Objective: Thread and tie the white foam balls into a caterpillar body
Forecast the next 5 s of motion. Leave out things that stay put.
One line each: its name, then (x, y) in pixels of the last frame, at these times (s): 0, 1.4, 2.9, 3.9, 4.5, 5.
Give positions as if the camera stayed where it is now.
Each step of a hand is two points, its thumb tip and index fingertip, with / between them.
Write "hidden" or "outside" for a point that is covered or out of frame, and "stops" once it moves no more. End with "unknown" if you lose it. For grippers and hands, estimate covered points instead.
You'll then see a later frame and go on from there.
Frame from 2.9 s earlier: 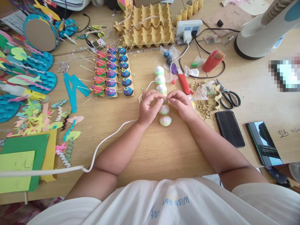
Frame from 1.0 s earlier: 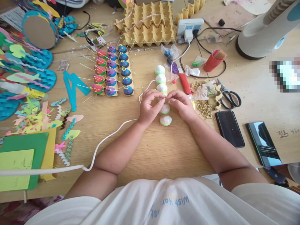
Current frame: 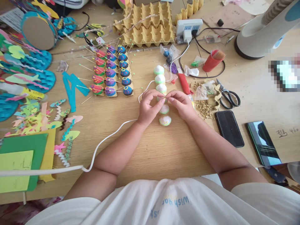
small yellow clay strip: (166, 97) (166, 98) (167, 98) (167, 98) (167, 97) (167, 109)
right hand: (167, 98)/(166, 98) (165, 100)/(166, 100) (166, 99)/(167, 99) (166, 99)/(167, 99) (167, 98)/(169, 96) (164, 110)/(170, 104)

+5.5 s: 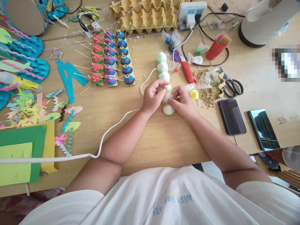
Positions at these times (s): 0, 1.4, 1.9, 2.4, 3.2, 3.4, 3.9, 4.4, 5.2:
small yellow clay strip: (169, 100) (169, 100) (172, 95) (170, 101) (173, 99) (177, 93) (175, 92) (170, 97) (169, 97)
left hand: (166, 88)/(168, 85) (167, 89)/(170, 87) (164, 85)/(167, 85) (160, 84)/(164, 82) (162, 84)/(164, 84) (164, 84)/(166, 84) (176, 91)/(173, 92) (166, 83)/(165, 85) (165, 82)/(165, 85)
right hand: (168, 101)/(172, 95) (169, 101)/(172, 95) (171, 96)/(173, 95) (169, 102)/(173, 102) (169, 100)/(175, 101) (174, 93)/(179, 96) (171, 93)/(173, 95) (167, 98)/(171, 95) (165, 99)/(170, 95)

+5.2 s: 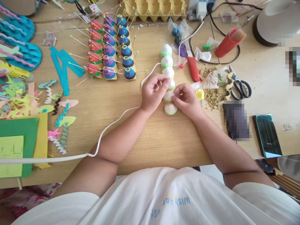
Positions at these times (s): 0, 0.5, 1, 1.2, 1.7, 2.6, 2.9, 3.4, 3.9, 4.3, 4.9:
small yellow clay strip: (172, 96) (172, 96) (171, 95) (172, 95) (173, 94) (171, 77) (173, 76) (173, 78) (176, 78) (180, 78) (179, 79)
left hand: (170, 79)/(169, 82) (169, 78)/(169, 81) (169, 78)/(169, 81) (169, 78)/(169, 81) (169, 78)/(169, 81) (169, 79)/(170, 76) (169, 79)/(171, 73) (172, 79)/(172, 79) (168, 76)/(169, 76) stops
right hand: (168, 97)/(173, 93) (167, 99)/(174, 94) (167, 97)/(174, 94) (167, 97)/(174, 94) (171, 93)/(175, 93) (170, 75)/(169, 83) (173, 74)/(174, 80) (173, 77)/(172, 82) (178, 72)/(177, 81) (183, 70)/(179, 82) (181, 70)/(178, 82)

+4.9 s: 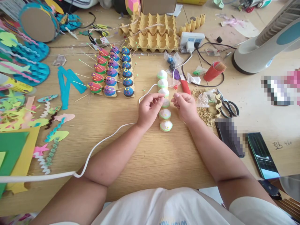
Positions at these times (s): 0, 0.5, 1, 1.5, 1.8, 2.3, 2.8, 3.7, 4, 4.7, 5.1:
left hand: (165, 97)/(165, 96) (165, 98)/(165, 97) (171, 103)/(169, 99) (166, 98)/(166, 100) (166, 98)/(166, 99) (164, 97)/(165, 97) (164, 97)/(166, 97) (165, 97)/(166, 98) (165, 97)/(166, 97) (169, 101)/(169, 101) (169, 101)/(169, 100)
right hand: (174, 92)/(172, 101) (173, 93)/(170, 102) (171, 94)/(169, 106) (172, 95)/(168, 104) (165, 100)/(166, 100) (173, 95)/(170, 104) (172, 94)/(169, 103) (172, 94)/(169, 104) (171, 95)/(168, 103) (168, 98)/(168, 106) (169, 98)/(169, 106)

